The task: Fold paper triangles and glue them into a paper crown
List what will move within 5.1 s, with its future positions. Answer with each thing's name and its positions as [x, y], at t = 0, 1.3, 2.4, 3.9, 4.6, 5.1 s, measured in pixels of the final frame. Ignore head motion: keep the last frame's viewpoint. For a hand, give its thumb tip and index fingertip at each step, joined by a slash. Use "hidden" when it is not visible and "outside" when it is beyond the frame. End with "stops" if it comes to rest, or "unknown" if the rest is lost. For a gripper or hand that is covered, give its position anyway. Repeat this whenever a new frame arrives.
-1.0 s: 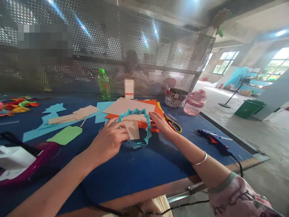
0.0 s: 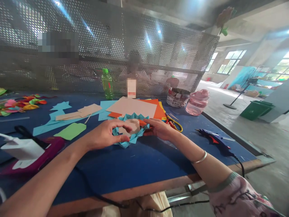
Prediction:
blue paper crown: [131, 128] [130, 129] [129, 132] stops
left hand: [129, 138]/[131, 131] [118, 139]/[117, 141] [124, 146]/[122, 148] [133, 145]/[131, 145] [131, 143]/[129, 147] [130, 144]/[128, 145]
right hand: [143, 119]/[143, 123] [146, 136]/[141, 135] [141, 144]/[139, 145] [138, 144]/[139, 140] [137, 148]/[138, 143] [142, 142]/[139, 140]

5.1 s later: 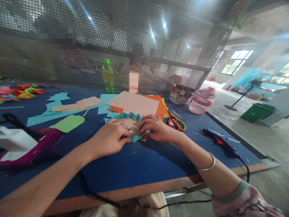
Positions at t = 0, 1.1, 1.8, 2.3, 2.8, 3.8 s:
blue paper crown: [128, 127] [126, 127] [125, 129] [124, 130] [128, 132] [133, 132]
left hand: [130, 140]/[128, 141] [132, 142]/[131, 144] [113, 109]/[113, 111] [116, 121]/[109, 124] [116, 125]/[112, 129] [125, 126]/[116, 131]
right hand: [142, 139]/[140, 136] [135, 146]/[136, 141] [147, 117]/[145, 118] [139, 121]/[142, 125] [145, 126]/[142, 125] [149, 125]/[144, 125]

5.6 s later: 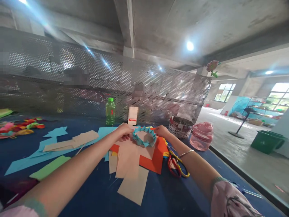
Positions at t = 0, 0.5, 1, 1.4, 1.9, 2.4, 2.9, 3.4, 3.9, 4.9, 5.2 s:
peach paper square: [134, 186] [134, 186] [134, 186] [134, 186] [134, 186] [134, 186] [138, 202] [126, 202] [126, 208] [129, 195] [129, 195]
peach paper square: [128, 162] [128, 162] [128, 162] [128, 162] [128, 162] [128, 162] [128, 162] [128, 162] [128, 162] [144, 152] [130, 174]
right hand: [153, 133]/[154, 131] [151, 141]/[152, 138] [143, 167]/[139, 169] [140, 162]/[142, 164] [147, 164]/[143, 164] [143, 173]/[146, 176] [143, 178]/[145, 178] [137, 177]/[140, 179] [138, 181]/[141, 186] [153, 149]/[154, 152] [139, 164]/[139, 165]

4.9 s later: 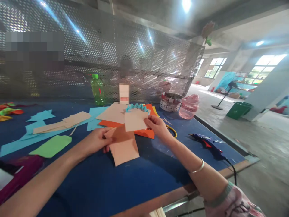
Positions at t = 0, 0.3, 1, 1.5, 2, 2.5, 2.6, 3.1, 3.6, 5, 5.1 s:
red and yellow scissors: [171, 130] [171, 130] [166, 130] [161, 117] [164, 121] [168, 125] stops
folded peach paper triangle: hidden hidden hidden [162, 130] [162, 129] [158, 122] [153, 123] [125, 138] [126, 136] [127, 137] [128, 137]
peach paper square: [136, 121] [127, 140] [124, 153] stops
right hand: [144, 119]/[146, 122] [133, 132]/[134, 134] [164, 130]/[166, 128] [160, 121]/[163, 116] [165, 123]/[165, 124] [158, 125]/[158, 127] [153, 125]/[152, 127] [131, 136]/[130, 137] [130, 137]/[132, 144] [126, 140]/[133, 143] [125, 141]/[131, 145]

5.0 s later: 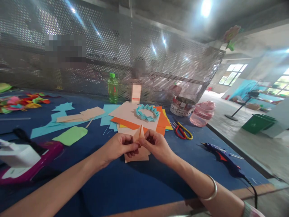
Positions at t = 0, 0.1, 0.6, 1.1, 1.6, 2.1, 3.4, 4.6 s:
blue paper crown: [147, 113] [147, 113] [147, 113] [147, 113] [147, 113] [146, 112] [151, 117] [151, 117]
folded peach paper triangle: [140, 136] [140, 136] [143, 136] [143, 138] [141, 140] [134, 131] [135, 132] [137, 133]
left hand: [142, 146]/[139, 150] [142, 148]/[137, 151] [143, 147]/[135, 153] [140, 147]/[133, 154] [141, 147]/[130, 153] [135, 138]/[128, 146] [135, 140]/[128, 147] [136, 142]/[127, 149]
right hand: [139, 139]/[144, 142] [138, 140]/[142, 144] [138, 139]/[141, 144] [140, 137]/[141, 144] [147, 129]/[145, 141] [148, 120]/[147, 113] [161, 126]/[156, 121] [159, 125]/[156, 119]

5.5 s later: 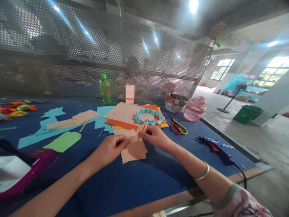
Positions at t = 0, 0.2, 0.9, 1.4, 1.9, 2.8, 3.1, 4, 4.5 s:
folded peach paper triangle: [142, 130] [152, 130] [147, 126] [148, 125] [148, 125] hidden hidden hidden hidden
peach paper square: [134, 150] [134, 150] [134, 150] [134, 149] [133, 148] [128, 133] [132, 133] stops
left hand: [131, 140]/[122, 149] [127, 137]/[125, 139] [129, 146]/[128, 139] [127, 144]/[127, 143] [128, 143]/[129, 137] [126, 134]/[126, 131] [128, 133]/[130, 133] [132, 135]/[133, 135] [132, 135]/[133, 135]
right hand: [139, 133]/[143, 138] [150, 132]/[158, 134] [152, 124]/[147, 123] [139, 136]/[136, 136] [141, 138]/[139, 140] [141, 139]/[136, 127] [137, 135]/[141, 137] [138, 134]/[144, 135] [138, 134]/[145, 134]

